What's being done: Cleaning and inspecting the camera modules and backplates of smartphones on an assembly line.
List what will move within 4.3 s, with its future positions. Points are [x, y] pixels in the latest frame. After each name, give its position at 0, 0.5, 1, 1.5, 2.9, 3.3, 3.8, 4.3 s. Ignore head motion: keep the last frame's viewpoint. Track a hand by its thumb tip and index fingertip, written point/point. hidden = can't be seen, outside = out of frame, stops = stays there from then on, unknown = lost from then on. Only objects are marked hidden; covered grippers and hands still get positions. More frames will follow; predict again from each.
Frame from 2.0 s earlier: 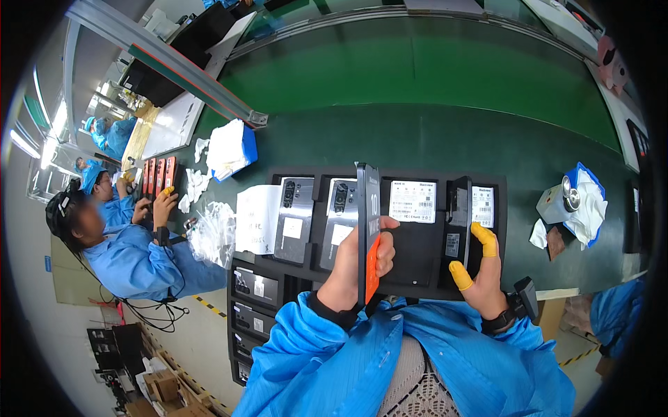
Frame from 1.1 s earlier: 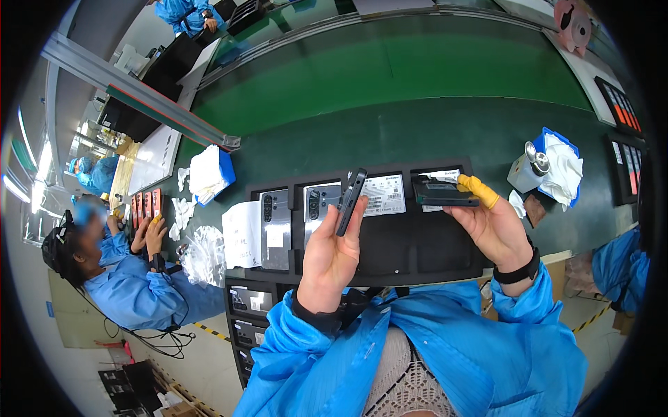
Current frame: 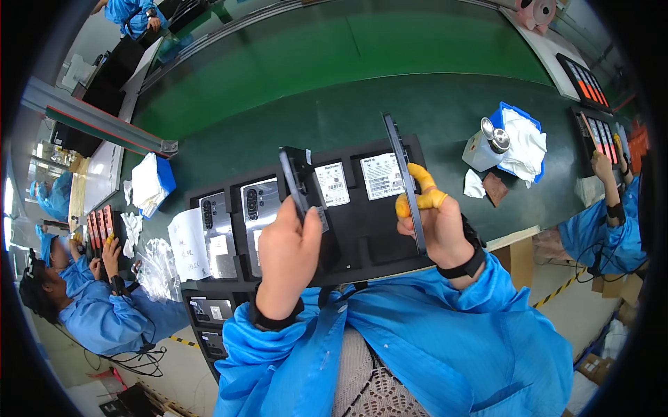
gray smartphone: [302, 193] [317, 202] [315, 203] [329, 195] [313, 201] [303, 216] [309, 188] [300, 186]
gray smartphone: [404, 183] [385, 203] [382, 210] [383, 204] [393, 202] [400, 235] [413, 189] [404, 188]
left hand: [314, 213]/[305, 202] [350, 236]/[312, 207] [337, 220]/[304, 193] [367, 236]/[321, 200] [299, 223]/[290, 212] [286, 220]/[282, 213] [292, 222]/[280, 200] [292, 225]/[275, 201]
right hand: [418, 195]/[404, 167] [398, 204]/[375, 183] [395, 211]/[375, 187] [397, 205]/[374, 185] [392, 228]/[409, 199] [404, 232]/[424, 221] [404, 210]/[417, 182] [403, 202]/[417, 167]

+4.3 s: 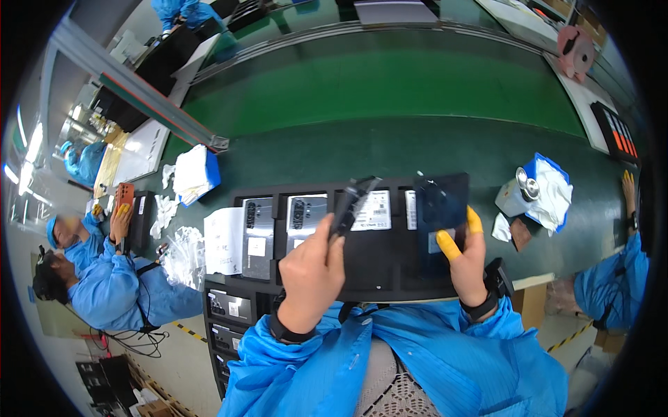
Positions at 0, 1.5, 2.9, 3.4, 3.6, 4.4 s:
gray smartphone: [352, 206] [357, 231] [342, 212] [348, 214] [351, 202] [366, 213]
gray smartphone: [441, 222] [424, 206] stops
small white wipe: [501, 227] [358, 227] [346, 256] [398, 216] [358, 279] [476, 203]
left hand: [338, 240]/[327, 216] [358, 268]/[346, 254] [319, 224]/[346, 215] [323, 243]/[348, 230] [327, 241]/[352, 223] [355, 232]/[355, 213]
right hand: [438, 235]/[455, 205] [378, 243]/[362, 225] [364, 280]/[346, 262] [412, 231]/[395, 214] [371, 297]/[354, 284] [485, 225]/[481, 205]

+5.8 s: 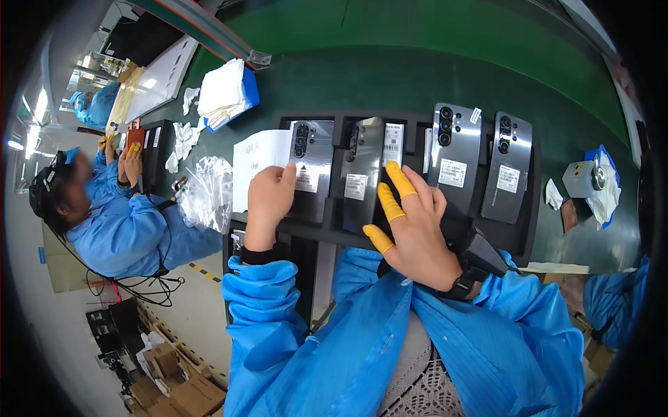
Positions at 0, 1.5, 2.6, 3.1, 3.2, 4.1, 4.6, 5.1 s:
gray smartphone: [309, 170] [291, 164] [306, 173] [309, 173] [318, 173] [349, 162] [333, 158] [329, 176]
gray smartphone: [362, 175] [360, 175] [385, 154] [398, 165] [409, 166] [412, 173] [410, 174] [432, 171]
left hand: [292, 164]/[284, 176] [271, 183]/[283, 164] [284, 185]/[295, 164] [295, 170]/[310, 162] [318, 172]/[325, 164] [379, 195]/[348, 178] [334, 168]/[319, 164] [302, 185]/[286, 170]
right hand: [374, 229]/[390, 205] [369, 196]/[389, 158] [423, 148]/[399, 141] [429, 163]/[402, 151] [424, 165]/[399, 151] [425, 169]/[401, 157] [427, 169]/[409, 164] [439, 182]/[442, 142]

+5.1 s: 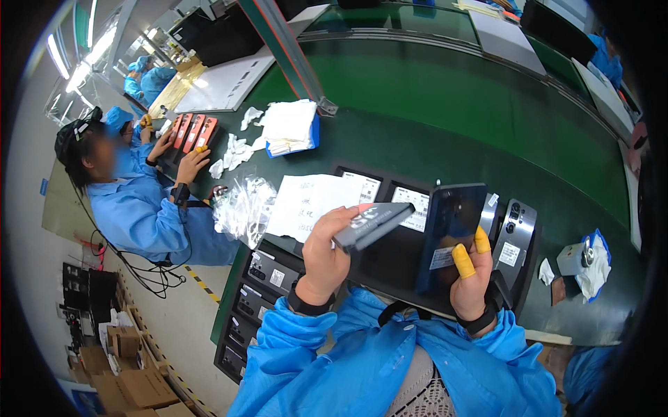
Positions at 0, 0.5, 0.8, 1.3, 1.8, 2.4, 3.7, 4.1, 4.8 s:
gray smartphone: [374, 226] [353, 197] [361, 195] stops
gray smartphone: [452, 239] [407, 208] [416, 204] stops
clear plastic films: hidden hidden hidden hidden [510, 252] [552, 184] [466, 298] [461, 292] [419, 322]
left hand: [349, 228]/[342, 213] [347, 190]/[340, 173] [365, 239]/[356, 212] [377, 295]/[372, 275] [440, 309]/[445, 285] [481, 330]/[493, 280] [466, 300]/[462, 295] [455, 269]/[460, 266] [406, 319]/[410, 315]
right hand: [454, 248]/[463, 218] [412, 221]/[420, 197] [463, 245]/[462, 218] [511, 284]/[512, 269] [497, 280]/[494, 271] [581, 170]/[579, 166] [482, 265]/[479, 260] [489, 263]/[481, 261] [411, 230]/[411, 218]

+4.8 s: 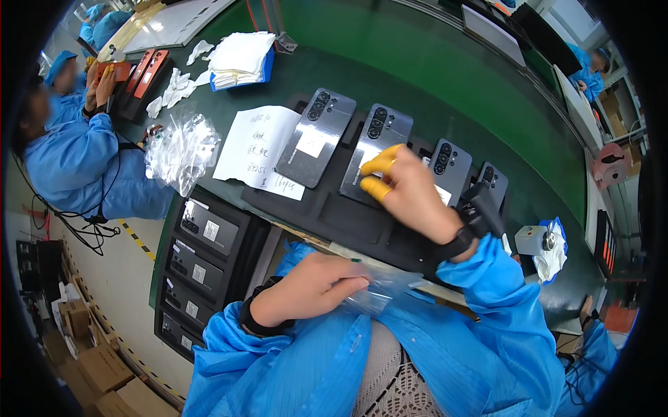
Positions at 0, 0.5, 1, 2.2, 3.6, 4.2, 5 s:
clear plastic films: [378, 287] [370, 278] [384, 226] [324, 264] [341, 213] [344, 257] [451, 276]
clear protective film: hidden [378, 152] [419, 99] hidden hidden hidden hidden
left hand: [364, 283]/[367, 278] [358, 266]/[361, 260] [360, 228]/[361, 222] [301, 263]/[302, 253] [321, 200]/[314, 195] [326, 227]/[314, 213] [401, 279]/[423, 236]
right hand: [370, 181]/[371, 167] [349, 192]/[345, 185] [450, 72]/[444, 68] [291, 171]/[288, 160] [401, 33]/[391, 30] [332, 212]/[320, 205] [480, 283]/[479, 268]

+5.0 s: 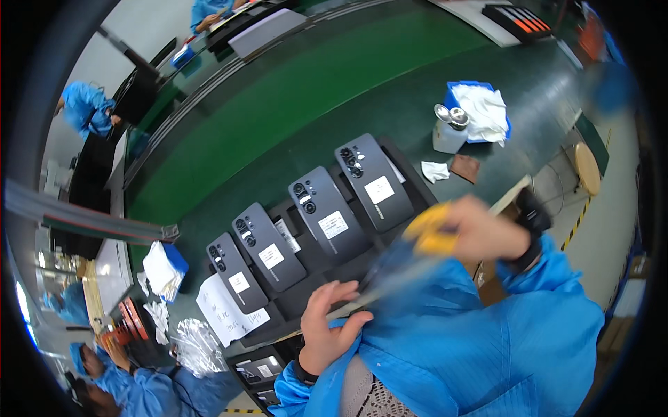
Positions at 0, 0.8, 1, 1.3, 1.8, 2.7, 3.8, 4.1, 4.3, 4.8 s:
small white wipe: [434, 171] [434, 171] [434, 171] [434, 171] [428, 173] [467, 127] [356, 162] [352, 166] stops
clear plastic films: [395, 271] [487, 248] [487, 248] [487, 248] hidden hidden hidden hidden hidden hidden
left hand: [365, 309]/[332, 281] [317, 287]/[301, 272] [309, 286]/[298, 274] [310, 284]/[310, 278] [319, 285]/[317, 282] [372, 302]/[353, 291] [424, 281]/[394, 247] [424, 283]/[398, 251] stops
right hand: [423, 249]/[412, 237] [513, 232]/[519, 224] [540, 192]/[542, 186] [516, 169]/[519, 155] [442, 184]/[430, 175] [480, 142]/[468, 122] [375, 176]/[366, 167] [371, 177]/[365, 170] [369, 176]/[365, 171] [373, 171]/[355, 168]

